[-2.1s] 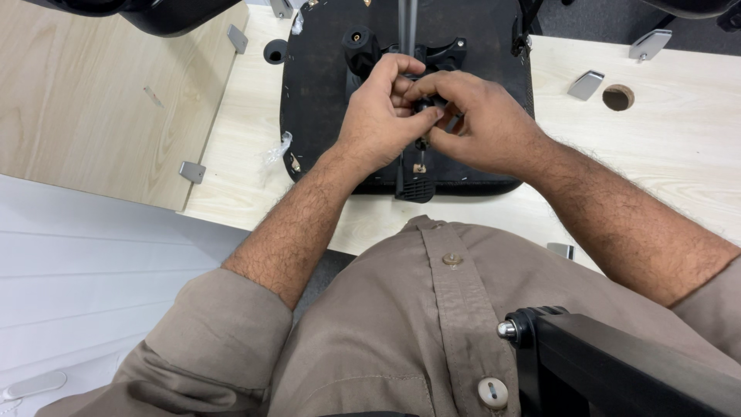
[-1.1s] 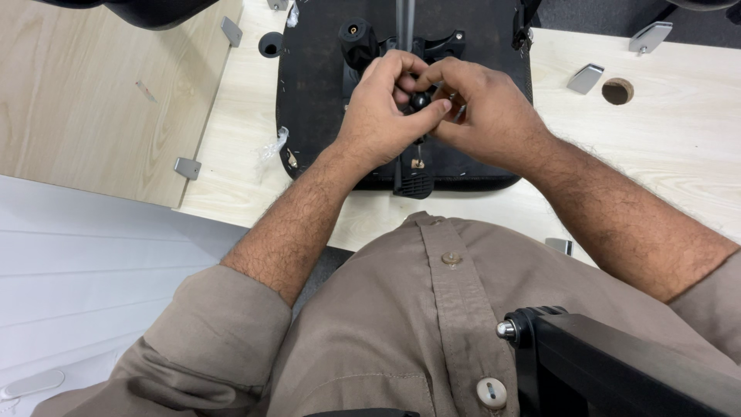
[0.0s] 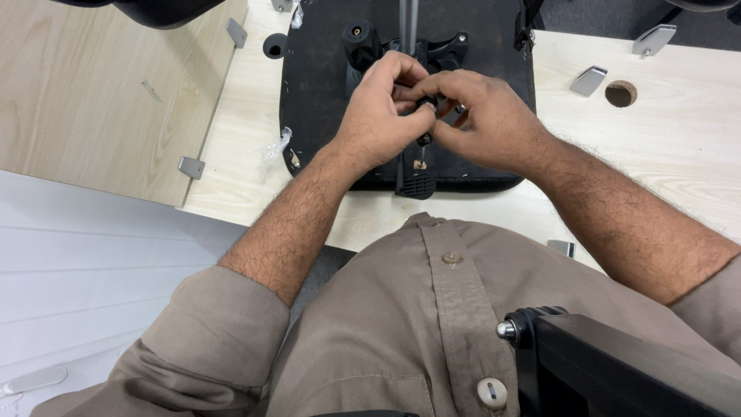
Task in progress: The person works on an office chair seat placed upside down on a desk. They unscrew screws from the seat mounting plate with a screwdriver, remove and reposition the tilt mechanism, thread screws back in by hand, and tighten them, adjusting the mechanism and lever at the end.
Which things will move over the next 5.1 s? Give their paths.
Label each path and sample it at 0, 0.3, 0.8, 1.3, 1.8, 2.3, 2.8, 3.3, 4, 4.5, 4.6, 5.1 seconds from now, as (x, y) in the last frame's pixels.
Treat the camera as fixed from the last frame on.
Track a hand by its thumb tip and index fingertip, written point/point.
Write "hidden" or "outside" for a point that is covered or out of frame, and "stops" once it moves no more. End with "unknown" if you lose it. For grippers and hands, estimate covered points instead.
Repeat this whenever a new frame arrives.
left hand: (437, 108)/(424, 75) (437, 109)/(420, 72) (431, 110)/(420, 71) (436, 108)/(414, 77) (441, 113)/(415, 100) (443, 108)/(416, 70) (441, 114)/(421, 83) (445, 122)/(429, 84) (438, 118)/(426, 71) (441, 115)/(422, 77) (441, 119)/(422, 89) (436, 115)/(414, 88)
right hand: (425, 126)/(416, 94) (423, 132)/(417, 96) (427, 127)/(414, 94) (425, 128)/(426, 92) (425, 131)/(424, 90) (425, 128)/(420, 93) (434, 125)/(431, 92) (428, 141)/(437, 107) (429, 134)/(420, 103) (428, 131)/(422, 103) (426, 134)/(430, 104) (425, 131)/(425, 97)

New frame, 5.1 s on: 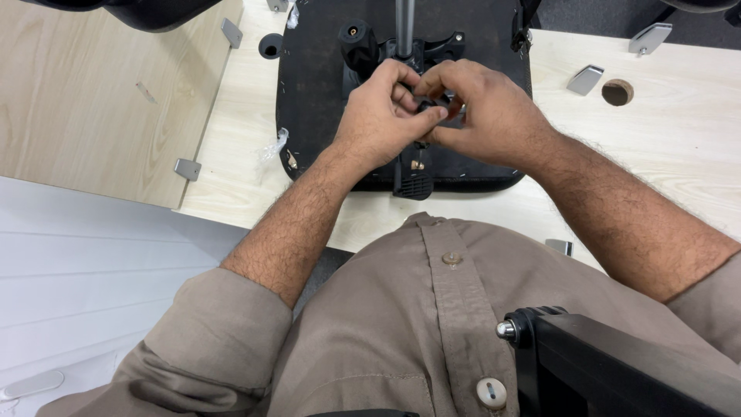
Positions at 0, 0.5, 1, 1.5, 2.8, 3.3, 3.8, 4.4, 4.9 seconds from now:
left hand: (435, 115)/(414, 89) (433, 111)/(419, 75) (441, 114)/(422, 72) (439, 116)/(420, 83) (441, 115)/(421, 80) (437, 111)/(414, 80) (443, 116)/(423, 98) (450, 107)/(422, 91) (443, 106)/(424, 91)
right hand: (424, 132)/(424, 98) (426, 130)/(418, 98) (429, 131)/(429, 99) (424, 137)/(432, 104) (425, 133)/(421, 98) (426, 133)/(415, 101) (434, 132)/(418, 112) (433, 124)/(423, 102) (427, 126)/(428, 101)

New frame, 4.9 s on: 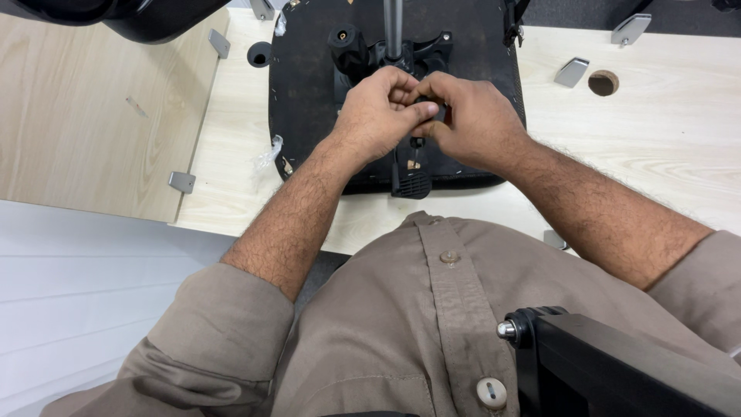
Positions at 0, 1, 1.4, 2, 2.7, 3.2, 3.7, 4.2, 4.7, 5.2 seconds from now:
black-handled screwdriver: (419, 131) (428, 126) (432, 146) (411, 165) (501, 138) (536, 113) (519, 196) (498, 204) (506, 203) (517, 182)
black office chair seat with wheeled base: (394, 64) (394, 64) (390, 68) (393, 69) (402, 88) (413, 85) (423, 96) (428, 100) (428, 93) (413, 91)
left hand: (435, 109)/(415, 94) (411, 125)/(383, 111) (292, 158)/(261, 150) (277, 157)/(271, 163) (337, 204)/(327, 207) (388, 218)/(380, 232) (311, 146)/(290, 144) (307, 129)/(282, 127) (305, 135)/(287, 137) (305, 163)/(287, 170)
right hand: (419, 129)/(419, 104) (421, 124)/(422, 95) (411, 160)/(424, 147) (394, 192)/(416, 172) (459, 165)/(464, 151) (485, 150)/(491, 126) (465, 197)/(491, 190) (477, 212)/(507, 218) (484, 209)/(507, 203) (495, 192)/(512, 182)

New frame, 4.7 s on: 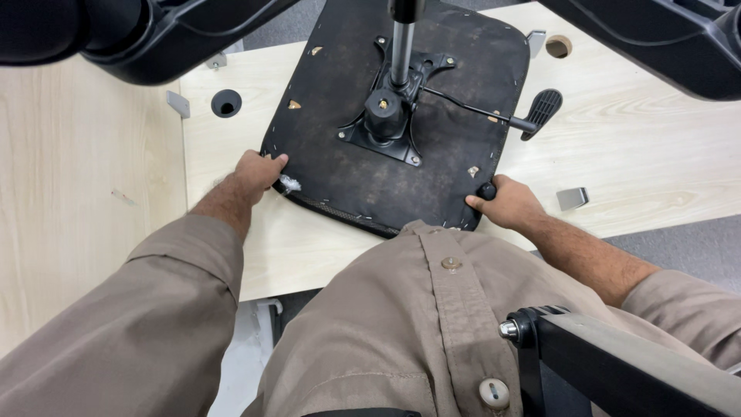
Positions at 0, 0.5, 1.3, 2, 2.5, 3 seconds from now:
black-handled screwdriver: (490, 191) (496, 170) (499, 155) (495, 134) (444, 132) (440, 121)
black office chair seat with wheeled base: (397, 98) (382, 99) (374, 103) (380, 106) (353, 104) (358, 84)
left hand: (285, 157)/(267, 163) (289, 185)/(273, 194) (301, 154)/(278, 146) (286, 42)/(255, 24) (234, 35)/(228, 24) (349, 163)/(289, 84)
right hand: (470, 201)/(490, 191) (477, 183)/(492, 170) (484, 171)/(503, 150) (494, 150)/(503, 117) (450, 149)/(452, 119) (420, 128)/(446, 77)

